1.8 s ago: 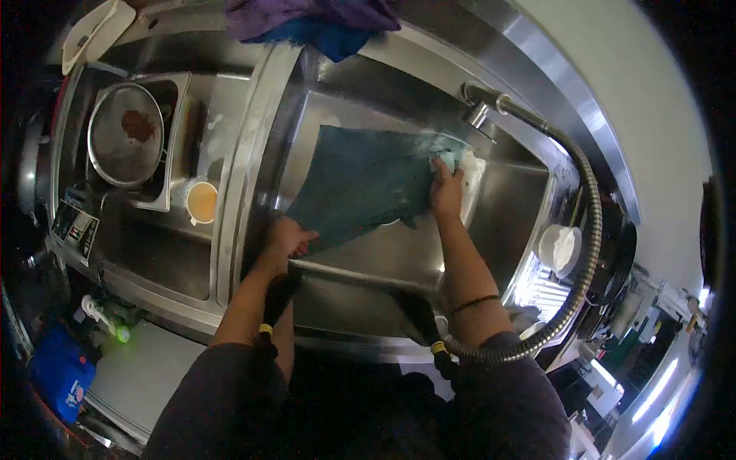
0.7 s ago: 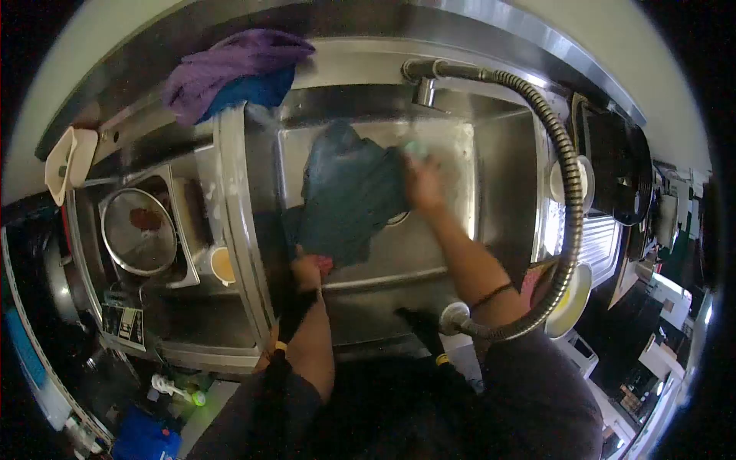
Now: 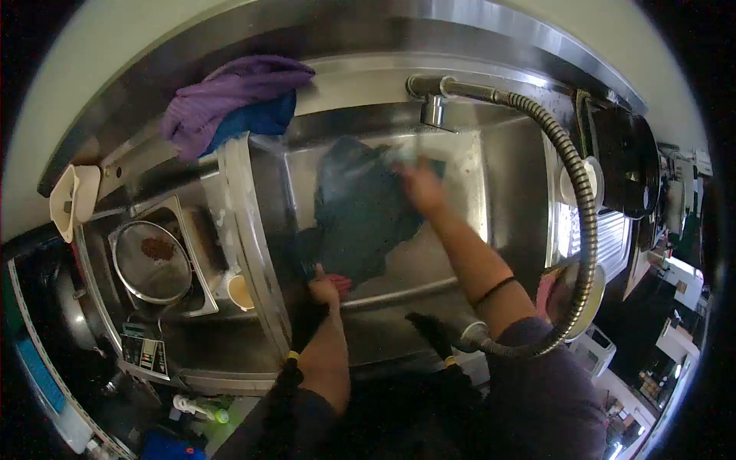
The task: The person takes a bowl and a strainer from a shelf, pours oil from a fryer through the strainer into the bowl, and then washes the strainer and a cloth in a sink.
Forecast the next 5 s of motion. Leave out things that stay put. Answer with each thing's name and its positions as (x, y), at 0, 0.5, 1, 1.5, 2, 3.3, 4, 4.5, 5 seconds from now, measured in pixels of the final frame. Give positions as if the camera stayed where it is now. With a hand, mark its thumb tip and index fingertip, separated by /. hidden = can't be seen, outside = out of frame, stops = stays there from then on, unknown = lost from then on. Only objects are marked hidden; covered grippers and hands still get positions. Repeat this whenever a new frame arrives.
dark teal cloth: (362, 213) (364, 210) (372, 212) (390, 209) (393, 215) (394, 221) (443, 269) (429, 256) (427, 263)
pale green soap bar: (403, 155) (383, 156) (400, 146) (376, 215) (350, 236) hidden (483, 187) stops
chrome faucet handle: (434, 114) (434, 114) (434, 114) (434, 114) (434, 114) (431, 106) (446, 111) (458, 115) (458, 115)
left hand: (317, 261)/(341, 278) (316, 259)/(339, 275) (328, 245)/(343, 265) (322, 253)/(345, 273) (322, 251)/(343, 271) (363, 237)/(357, 230) (439, 264)/(436, 265) (407, 298)/(409, 286) (419, 259)/(424, 260)
right hand: (398, 184)/(392, 167) (375, 195)/(372, 181) (402, 166)/(398, 152) (379, 250)/(373, 231) (375, 224)/(372, 206) (422, 128)/(425, 111) (438, 132)/(432, 132) (415, 285)/(398, 263) (408, 268)/(409, 261)

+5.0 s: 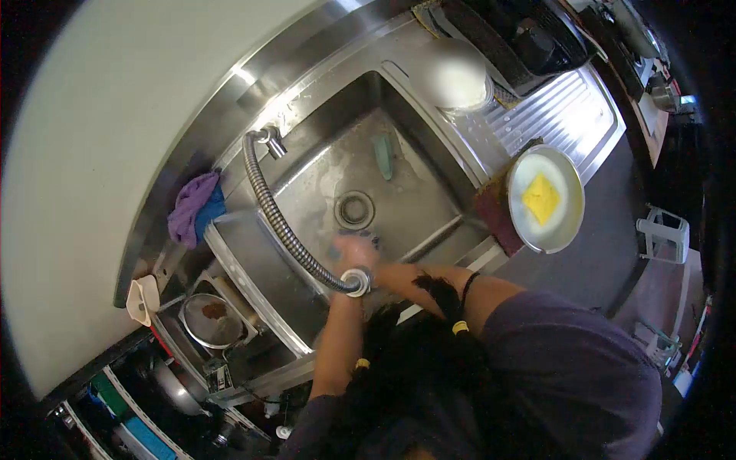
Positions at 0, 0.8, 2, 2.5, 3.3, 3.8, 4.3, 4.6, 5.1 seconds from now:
dark teal cloth: (361, 239) (372, 252) (368, 246) (371, 239) (346, 244) (371, 249) (357, 250) (371, 233) (352, 257)
left hand: (351, 239)/(362, 238) (358, 235)/(371, 235) (357, 279)/(363, 279) (347, 260)/(347, 260) (353, 263)/(360, 257) (364, 244)/(368, 241) (345, 250)/(360, 251) (330, 270)/(337, 265) (337, 268)/(348, 262)
right hand: (341, 249)/(343, 244) (370, 221)/(373, 214) (334, 272)/(343, 265) (381, 237)/(364, 222) (340, 269)/(342, 257) (345, 233)/(355, 231) (369, 218)/(366, 210) (374, 268)/(360, 259) (330, 314)/(328, 296)

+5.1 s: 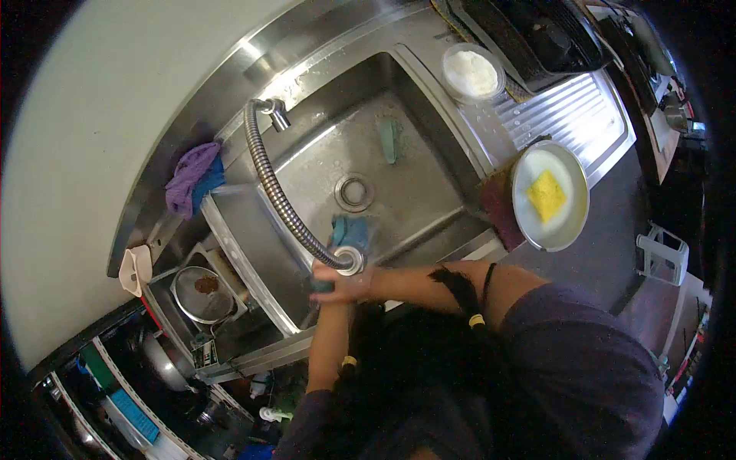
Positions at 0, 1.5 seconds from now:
dark teal cloth: (348, 236) (319, 276)
left hand: (333, 246)/(344, 241) (315, 254)/(327, 251)

